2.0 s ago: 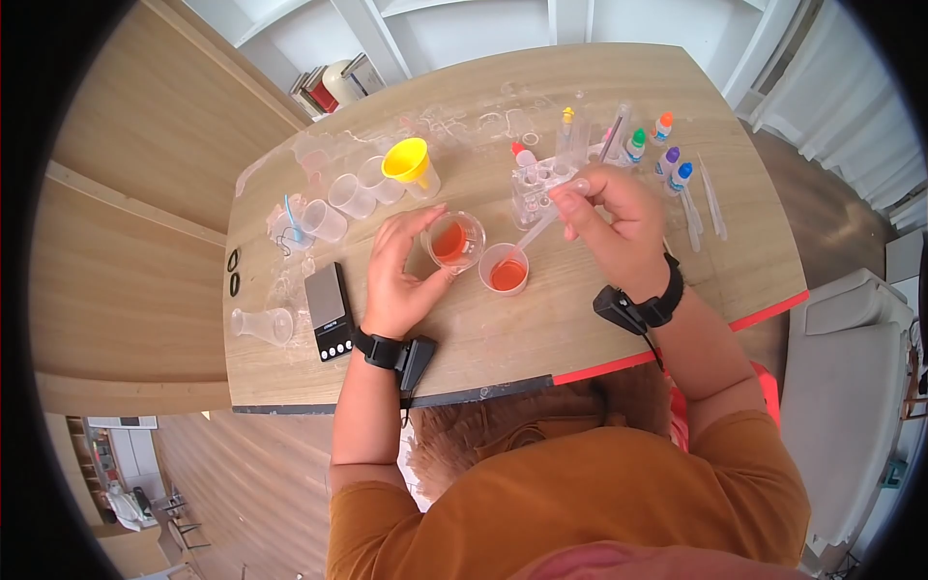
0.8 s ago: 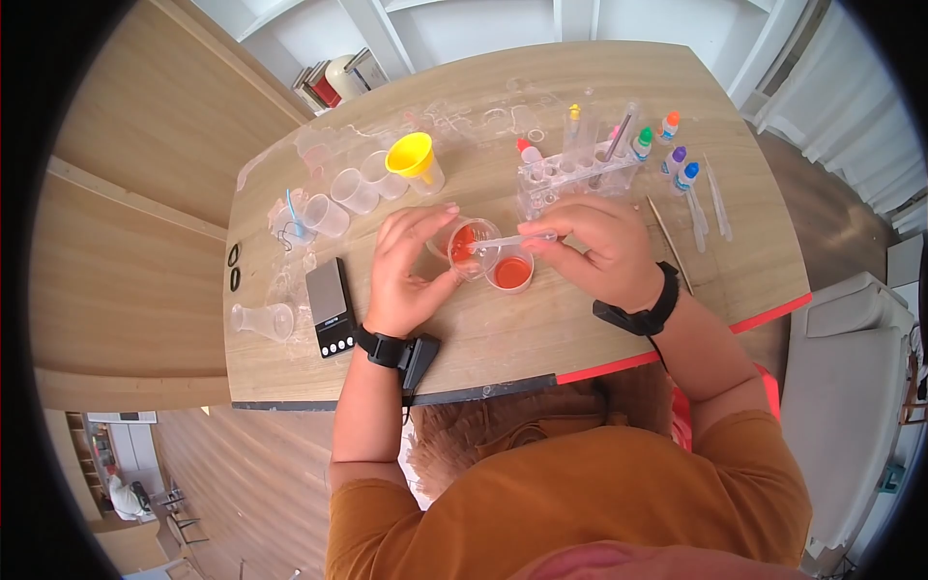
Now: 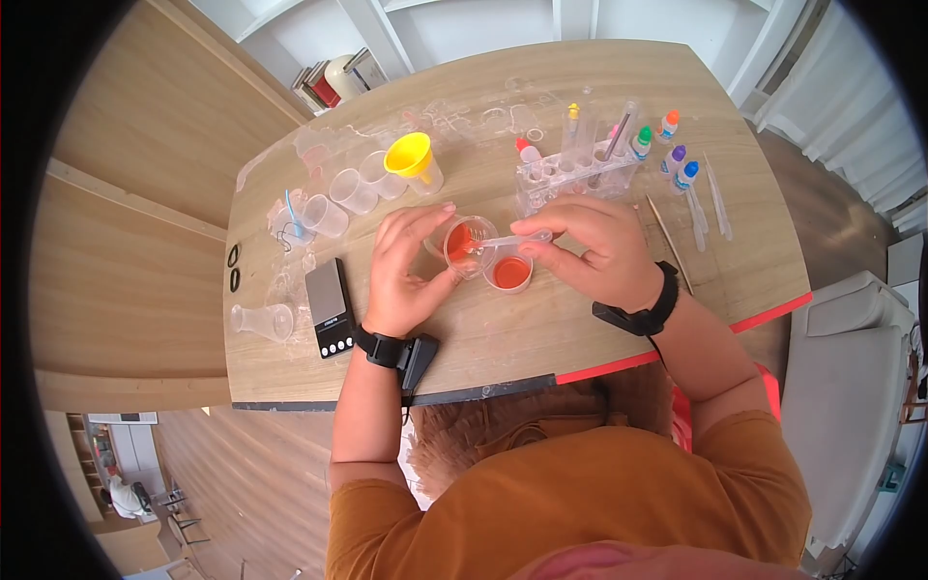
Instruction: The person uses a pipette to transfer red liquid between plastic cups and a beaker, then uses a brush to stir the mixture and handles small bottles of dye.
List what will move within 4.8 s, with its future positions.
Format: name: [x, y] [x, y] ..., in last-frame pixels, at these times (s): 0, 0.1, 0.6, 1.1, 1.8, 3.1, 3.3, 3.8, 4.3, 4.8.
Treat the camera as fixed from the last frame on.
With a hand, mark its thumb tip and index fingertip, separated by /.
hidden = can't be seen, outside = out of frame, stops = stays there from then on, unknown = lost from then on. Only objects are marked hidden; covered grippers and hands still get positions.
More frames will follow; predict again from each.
clear plastic pipette: [508, 241] [507, 241] [536, 212] [552, 220] [549, 224] [505, 243] stops
right hand: [528, 252]/[521, 227] [528, 253]/[520, 228] [564, 195]/[553, 187] [576, 185]/[576, 186] [553, 204]/[573, 207] [527, 253]/[523, 238] [525, 256]/[520, 239] [527, 254]/[520, 230] [529, 248]/[530, 230] [529, 254]/[525, 240]

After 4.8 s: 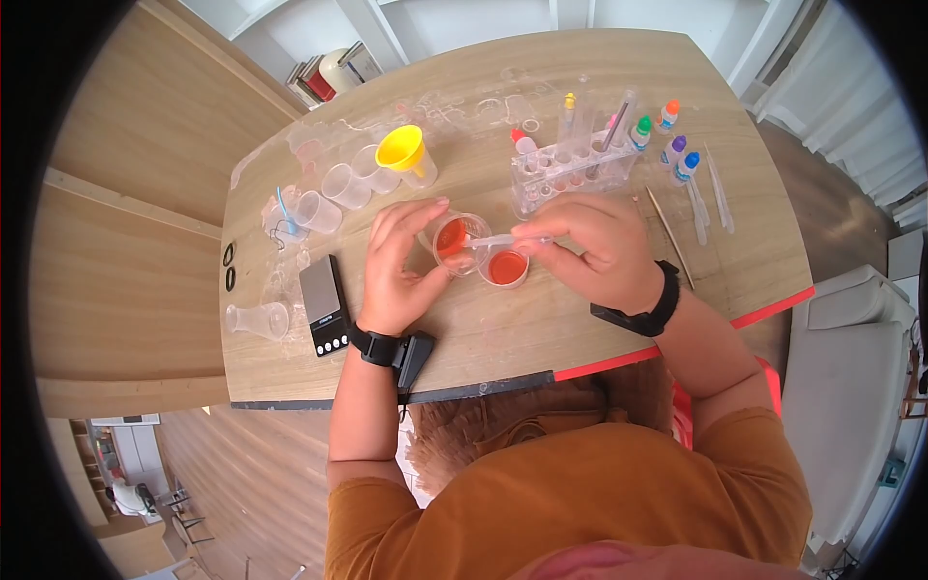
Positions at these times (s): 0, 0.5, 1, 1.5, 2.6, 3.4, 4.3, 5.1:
clear plastic pipette: [502, 239] [495, 248] [488, 250] [485, 255] [491, 250] stops
right hand: [524, 249]/[519, 236] [521, 260]/[514, 239] [520, 266]/[520, 257] stops

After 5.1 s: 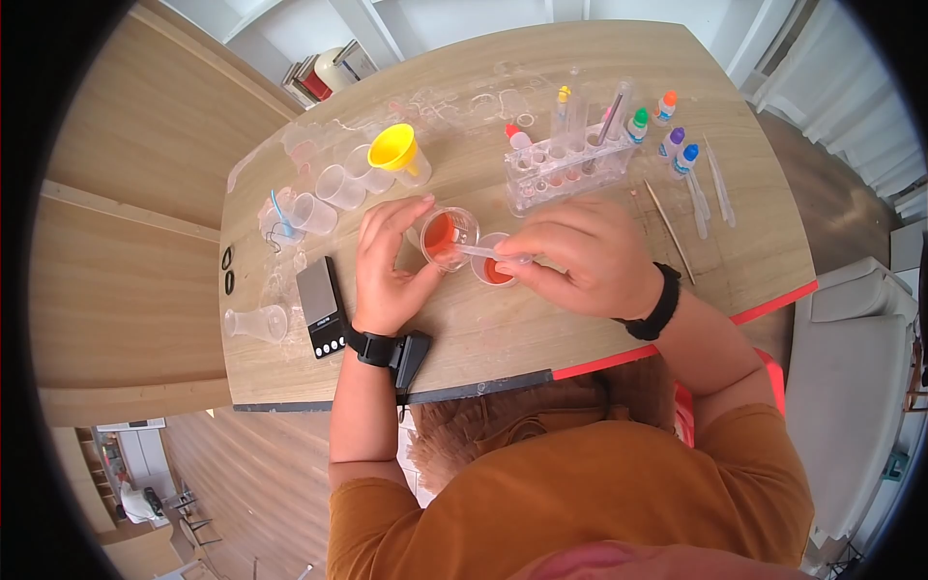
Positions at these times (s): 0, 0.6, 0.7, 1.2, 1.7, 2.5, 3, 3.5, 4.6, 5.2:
clear plastic pipette: [487, 252] [488, 249] [487, 249] [486, 250] [487, 250] [481, 245] [481, 246] [492, 233] [538, 220] [536, 225]
right hand: [510, 263]/[515, 253] [513, 260]/[514, 252] [510, 262]/[511, 251] [508, 265]/[502, 247] [507, 266]/[501, 245] [501, 261]/[506, 231] [500, 264]/[508, 234] [517, 234]/[517, 214] [558, 186]/[564, 193] [551, 191]/[566, 193]

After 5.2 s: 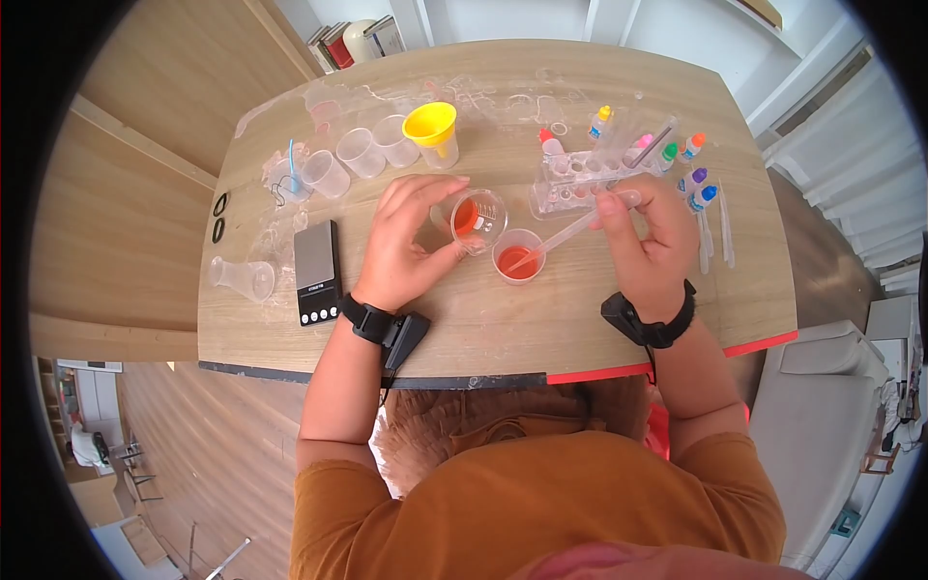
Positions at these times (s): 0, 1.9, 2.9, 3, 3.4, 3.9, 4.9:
clear plastic pipette: [574, 228] [520, 231] [522, 235] [522, 235] [525, 234] [568, 222] [569, 236]
right hand: [596, 199]/[609, 204] [545, 250]/[546, 228] [542, 255]/[543, 231] [542, 255]/[543, 231] [549, 249]/[547, 224] [599, 214]/[600, 204] [595, 213]/[609, 218]

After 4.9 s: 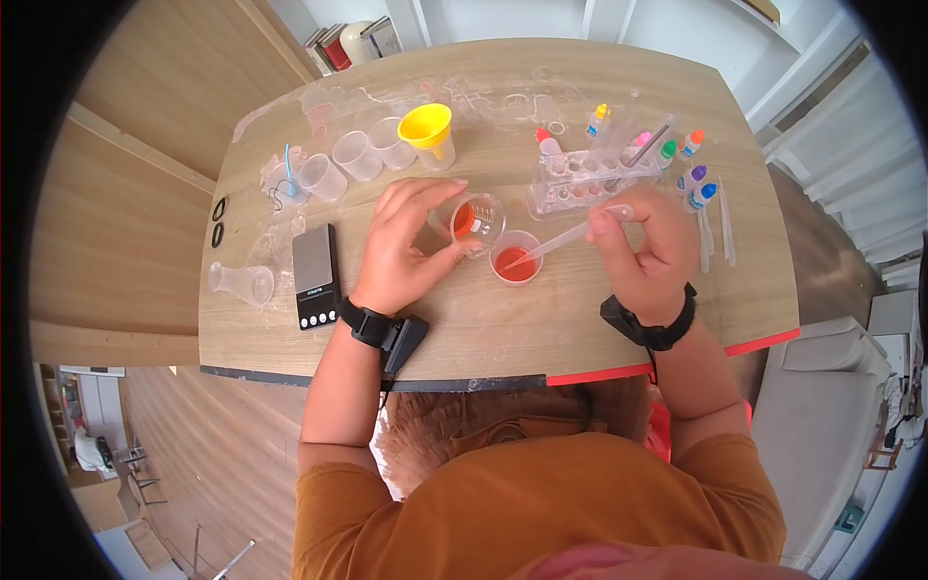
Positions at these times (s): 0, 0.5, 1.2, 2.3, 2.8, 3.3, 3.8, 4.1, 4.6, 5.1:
clear plastic pipette: [566, 238] [566, 234] [527, 234] [518, 239] [517, 239] [562, 229] [575, 235] stops
right hand: [592, 214]/[605, 219] [587, 214]/[603, 218] [548, 249]/[551, 223] [541, 256]/[540, 235] [541, 255]/[539, 233] [587, 226]/[588, 213] [602, 215]/[605, 211] [591, 217]/[600, 218] [581, 217]/[593, 219] [596, 225]/[602, 217]

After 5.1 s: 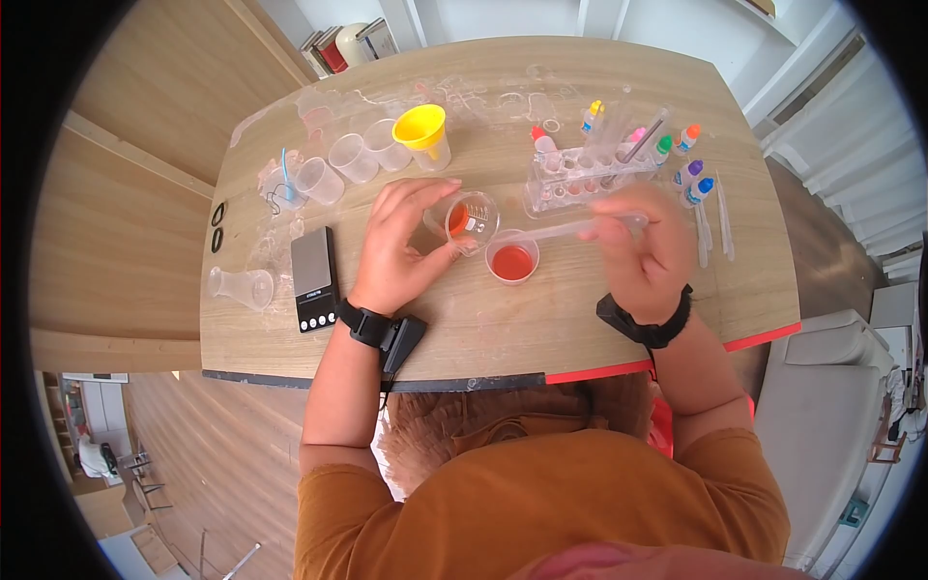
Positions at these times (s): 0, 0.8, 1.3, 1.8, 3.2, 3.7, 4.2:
clear plastic pipette: [563, 229] [518, 233] [514, 235] [511, 238] [567, 230] [564, 229] [575, 218]
right hand: [590, 222]/[596, 213] [535, 252]/[535, 227] [535, 254]/[538, 233] [534, 259]/[536, 236] [596, 206]/[602, 208] [583, 209]/[596, 211] [595, 213]/[601, 198]

